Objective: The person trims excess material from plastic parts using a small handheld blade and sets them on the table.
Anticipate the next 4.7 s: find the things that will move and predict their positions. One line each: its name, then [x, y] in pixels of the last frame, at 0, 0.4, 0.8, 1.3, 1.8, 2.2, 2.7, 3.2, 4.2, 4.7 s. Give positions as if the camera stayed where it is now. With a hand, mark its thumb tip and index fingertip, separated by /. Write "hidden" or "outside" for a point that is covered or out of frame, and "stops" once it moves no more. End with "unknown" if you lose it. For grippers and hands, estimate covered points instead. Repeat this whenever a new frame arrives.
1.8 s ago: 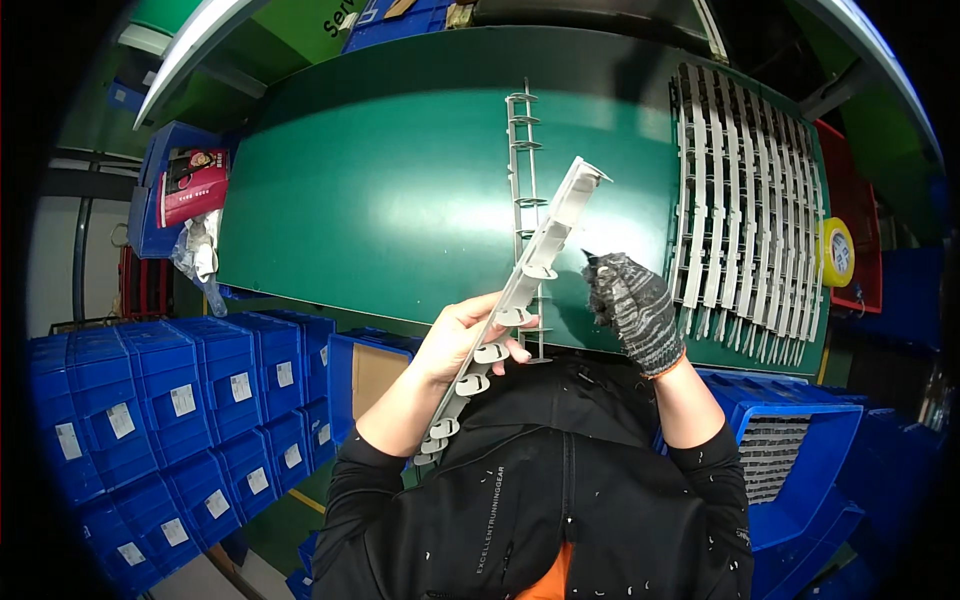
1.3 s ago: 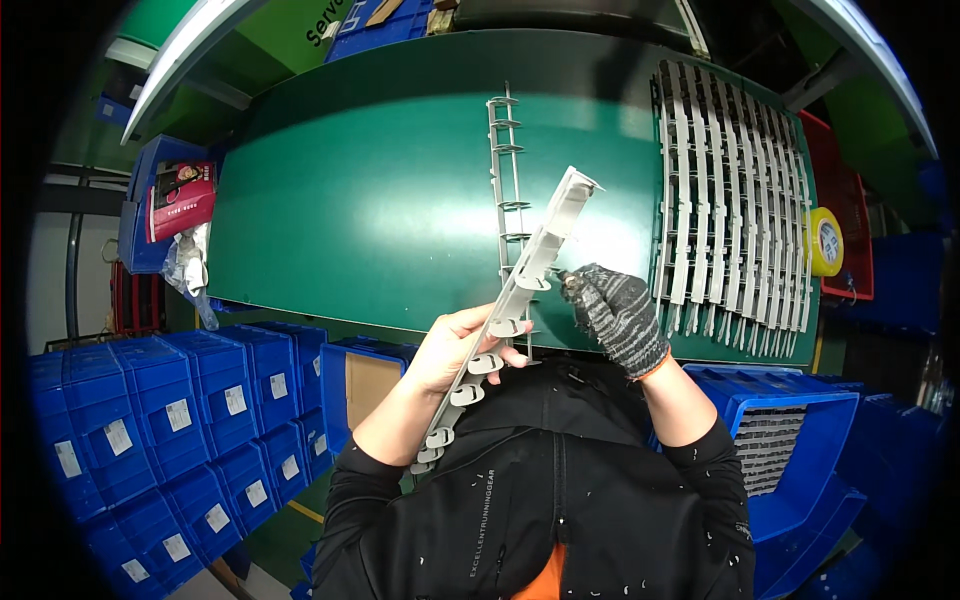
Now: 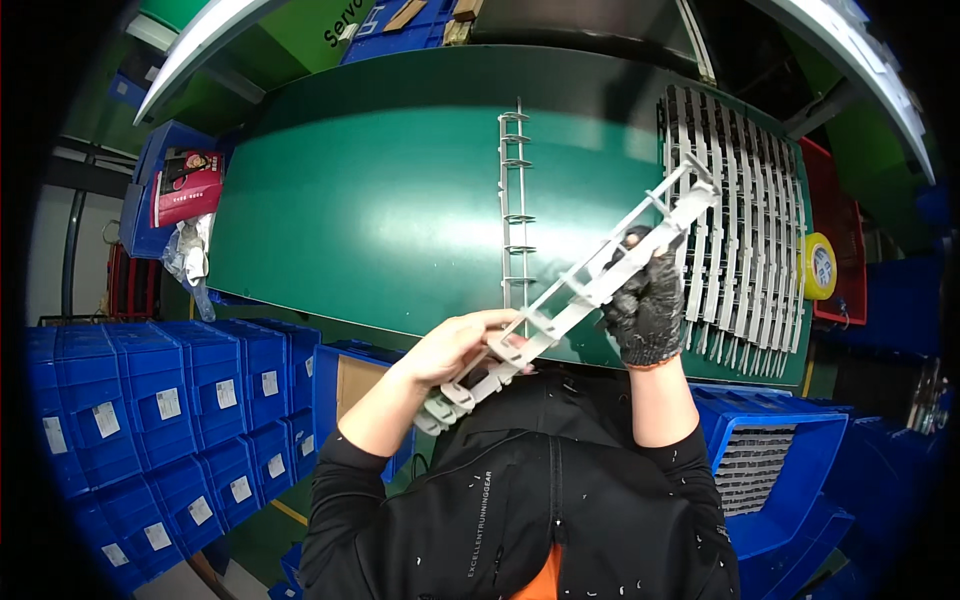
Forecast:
long gray finned plastic part: [570, 307] [581, 289] [587, 302] [575, 280] [581, 296] [565, 293] [572, 290] [567, 279] [609, 244] [546, 217]
small handheld blade: hidden hidden [591, 291] [618, 282] [592, 289] [613, 290] [592, 277] [605, 297] [607, 267] [529, 299]
left hand: [492, 330]/[526, 319] [487, 340]/[507, 333] [501, 354]/[521, 348] [506, 326]/[514, 328] [518, 341]/[521, 329] [527, 363]/[529, 353] [530, 371]/[530, 361] [528, 358]/[526, 352] [520, 325]/[520, 278] [491, 304]/[508, 311]
right hand: [655, 247]/[622, 242] [648, 255]/[623, 261] [599, 300]/[595, 292] [629, 281]/[621, 285] [595, 286]/[592, 284] [620, 287]/[618, 289] [595, 276]/[594, 275] [614, 298]/[609, 298] [614, 268]/[608, 269] [538, 316]/[534, 305]

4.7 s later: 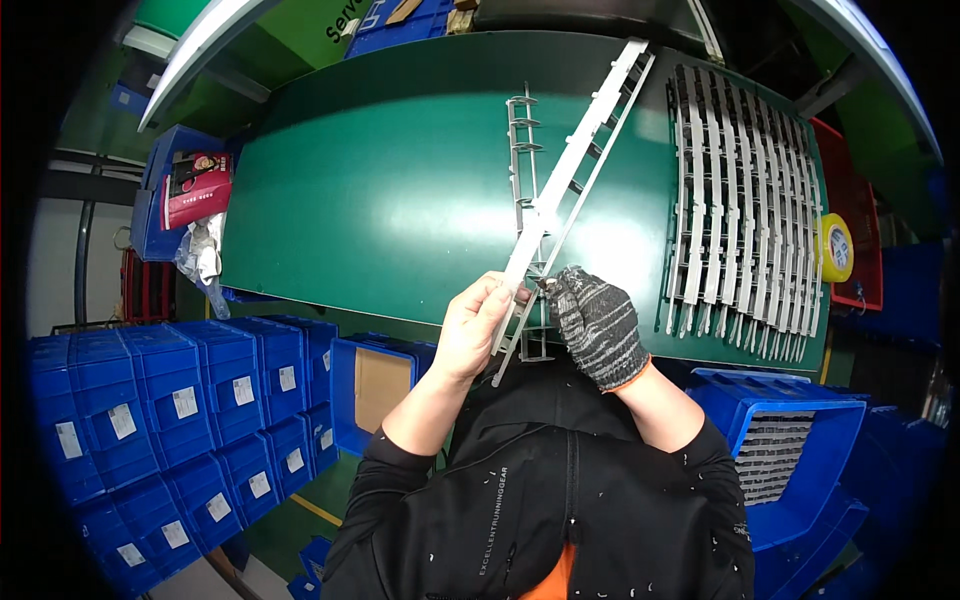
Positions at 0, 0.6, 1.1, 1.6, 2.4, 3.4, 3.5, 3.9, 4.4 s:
long gray finned plastic part: [558, 199] [550, 192] [572, 192] [519, 202] [511, 200] [465, 208] stops
long gray finned plastic part: [525, 202] [525, 202] [525, 202] [525, 202] [525, 202] [537, 209] [497, 218] [337, 311] [460, 346]
small handheld blade: [543, 283] [564, 239] [582, 199] [527, 271] [521, 279] hidden hidden hidden [524, 281]
left hand: [505, 289]/[522, 296] [503, 287]/[508, 298] [510, 308]/[517, 274] [470, 259]/[503, 260] [461, 258]/[505, 254] [428, 231]/[434, 224] [391, 185]/[396, 173] [140, 207]/[174, 183] [497, 253]/[504, 265]
right hand: [553, 300]/[548, 289] [578, 292]/[567, 316] [566, 219]/[557, 222] [535, 285]/[530, 282] [534, 285]/[541, 274] [554, 271]/[564, 249] [546, 301]/[550, 277] [517, 317]/[516, 304] [535, 304]/[533, 292]

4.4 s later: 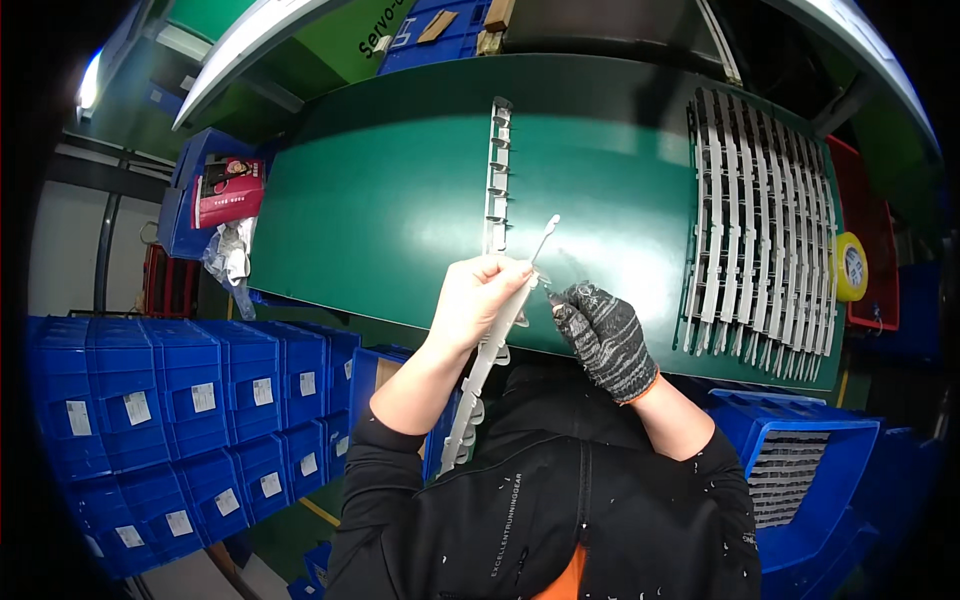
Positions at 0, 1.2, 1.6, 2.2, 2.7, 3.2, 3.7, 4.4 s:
long gray finned plastic part: [487, 352] [449, 378] [291, 307] [489, 275] [476, 293] [537, 287] [528, 316] [513, 316]
small handheld blade: [550, 294] [621, 274] [575, 282] [672, 235] [619, 257] [692, 213] [648, 233] [577, 265]
left hand: [527, 266]/[532, 278] [484, 277]/[487, 297] [138, 424]/[164, 436] [293, 340]/[322, 368] [313, 350]/[338, 377] [328, 347]/[353, 364] [532, 262]/[562, 299] [514, 260]/[542, 285]
right hand: [560, 316]/[558, 305] [600, 286]/[594, 292] [558, 299]/[548, 300] [637, 229]/[631, 232] [595, 259]/[585, 258] [651, 209]/[646, 210] [574, 239]/[570, 233] [583, 288]/[586, 279]

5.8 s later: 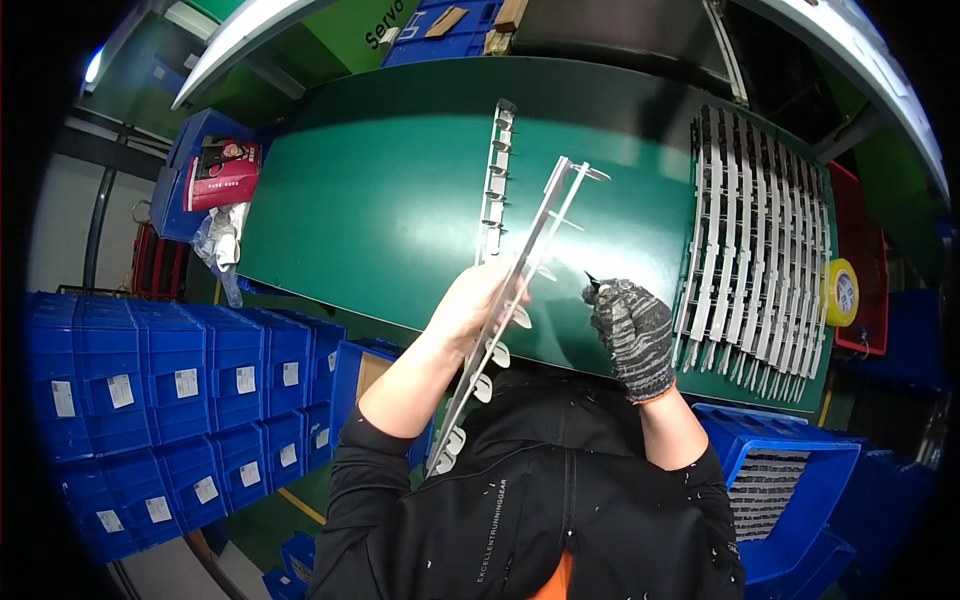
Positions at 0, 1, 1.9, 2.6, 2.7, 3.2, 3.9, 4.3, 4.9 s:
long gray finned plastic part: [502, 315] [528, 283] [520, 319] [609, 254] [585, 223] [598, 225] [599, 243] [608, 242] [734, 233]
small handheld blade: [593, 282] [614, 270] [629, 265] [783, 216] [753, 229] [583, 297] hidden hidden hidden
left hand: [511, 260]/[523, 291] [557, 247]/[543, 267] [545, 279]/[531, 300] [478, 317]/[484, 333] [474, 307]/[476, 332] [519, 291]/[520, 320] [557, 299]/[543, 306] [585, 316]/[588, 302] [614, 187]/[602, 152]
right hand: [597, 303]/[588, 300] [628, 280]/[614, 283] [621, 280]/[604, 291] [755, 212]/[746, 200] [691, 244]/[684, 232] [587, 314]/[583, 312] [587, 352]/[579, 355] [589, 288]/[615, 263] [719, 301]/[727, 281]

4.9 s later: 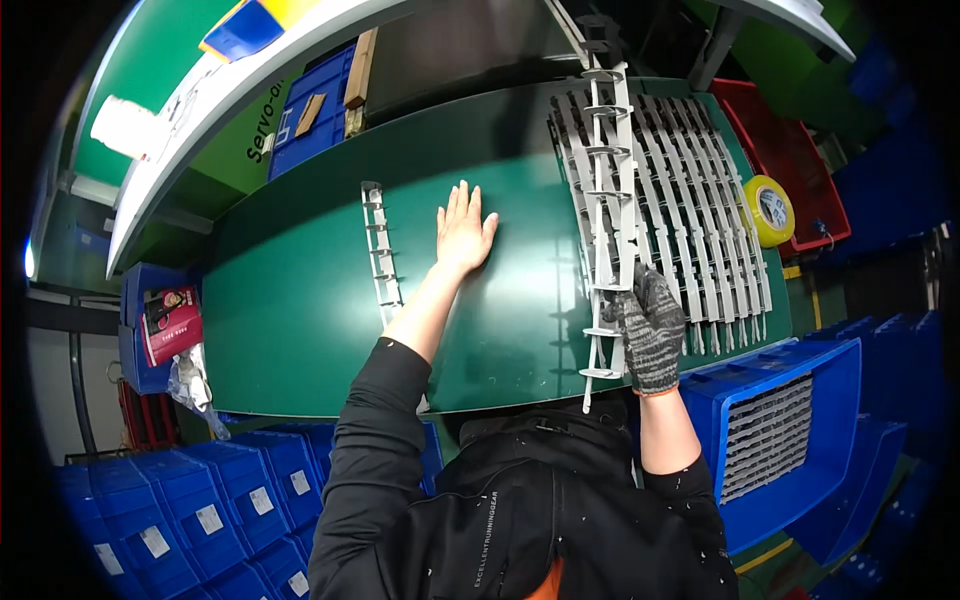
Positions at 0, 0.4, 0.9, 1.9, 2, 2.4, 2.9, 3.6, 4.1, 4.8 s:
long gray finned plastic part: [387, 285] [387, 285] [387, 285] [387, 285] [387, 285] [403, 295] [408, 271] [420, 262] [418, 297] [270, 409]
long gray finned plastic part: [610, 217] [652, 221] [696, 281] [620, 290] [596, 282] [521, 256] [518, 240] [522, 253] [517, 270] [419, 429]
left hand: [494, 217]/[472, 188] [548, 241]/[543, 200] [579, 361]/[576, 316] [597, 426]/[607, 404] [542, 390]/[546, 362] [417, 347]/[403, 333] [410, 319]/[407, 313] [416, 305]/[410, 292] [432, 332]/[425, 315] [301, 434]/[288, 426]
right hand: [620, 292]/[623, 268] [656, 296]/[661, 266] [693, 365]/[700, 333] [641, 379]/[641, 350] [618, 358]/[622, 330] [536, 297]/[549, 279] [535, 289]/[546, 276] [545, 294]/[550, 268] [538, 303]/[542, 274] [439, 414]/[438, 406]

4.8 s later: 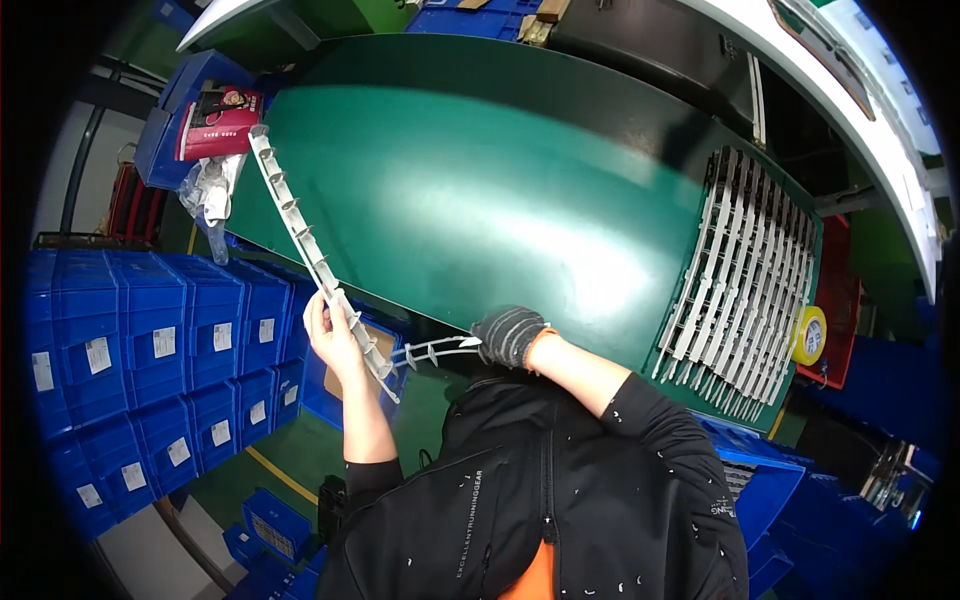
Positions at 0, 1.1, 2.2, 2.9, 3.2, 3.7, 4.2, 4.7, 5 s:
long gray finned plastic part: [315, 262] [588, 263] [622, 254] [664, 248] [681, 243] [674, 247] stops
long gray finned plastic part: [458, 346] [617, 279] [635, 261] [674, 255] [689, 249] stops
small handheld blade: hidden hidden hidden hidden hidden hidden hidden [658, 343] [598, 340]
long gray finned plastic part: hidden hidden hidden hidden hidden hidden hidden [554, 134] [517, 231]
long gray finned plastic part: hidden hidden hidden hidden hidden hidden hidden [582, 144] [549, 233]
left hand: [338, 302]/[326, 288] [584, 265]/[588, 254] [612, 289]/[614, 272] [661, 258]/[652, 229] [674, 238]/[664, 211] [689, 118]/[689, 101] [581, 67]/[578, 59] [529, 251]/[534, 236] [483, 271]/[472, 248]
right hand: [490, 343]/[489, 334] [620, 321]/[614, 305] [624, 324]/[647, 309] [640, 338]/[660, 320] [664, 360]/[669, 352] [698, 377]/[703, 370] [692, 369]/[698, 361] [646, 352]/[648, 343] [595, 351]/[590, 354]

